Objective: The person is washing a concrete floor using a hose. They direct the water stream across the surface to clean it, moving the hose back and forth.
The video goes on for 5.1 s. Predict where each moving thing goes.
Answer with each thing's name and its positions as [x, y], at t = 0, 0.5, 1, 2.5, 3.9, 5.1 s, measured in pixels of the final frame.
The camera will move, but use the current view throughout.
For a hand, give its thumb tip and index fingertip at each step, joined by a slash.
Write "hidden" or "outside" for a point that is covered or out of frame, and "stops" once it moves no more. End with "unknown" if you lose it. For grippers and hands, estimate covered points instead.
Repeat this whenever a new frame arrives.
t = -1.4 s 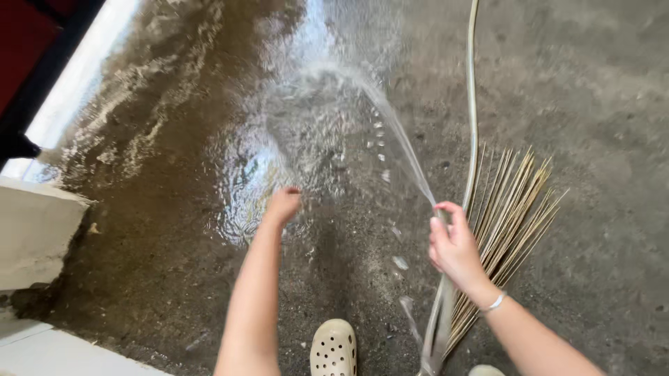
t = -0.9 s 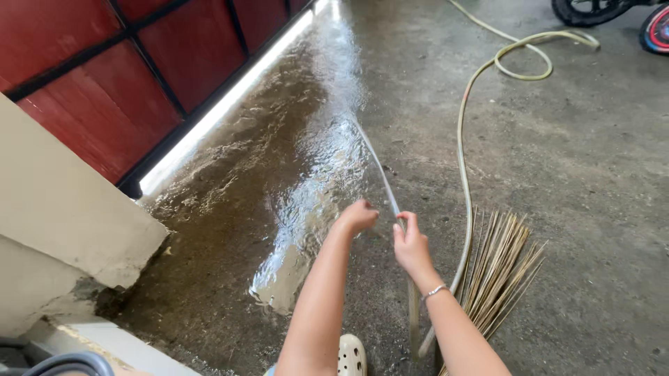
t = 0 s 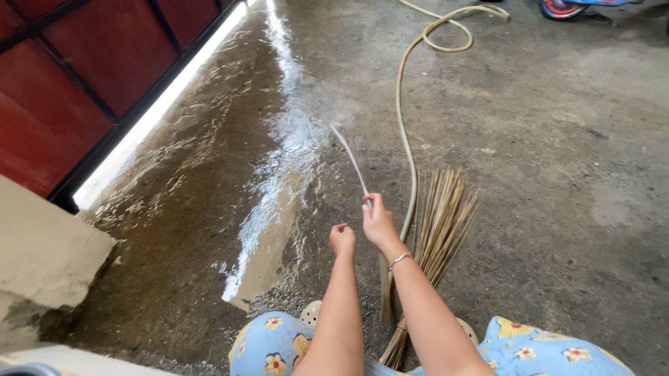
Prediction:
pale yellow-green garden hose: [408, 148] [376, 148] [377, 140] [382, 149] [370, 142] [371, 150]
left hand: [346, 224]/[344, 221] [329, 224]/[329, 221] [350, 218]/[353, 214] [353, 235]/[354, 234] [303, 186]/[300, 179] [318, 216]/[317, 216]
right hand: [365, 205]/[368, 198] [397, 187]/[400, 182] [390, 206]/[391, 204] [427, 205]/[432, 204] [391, 200]/[394, 194] [366, 214]/[371, 206]

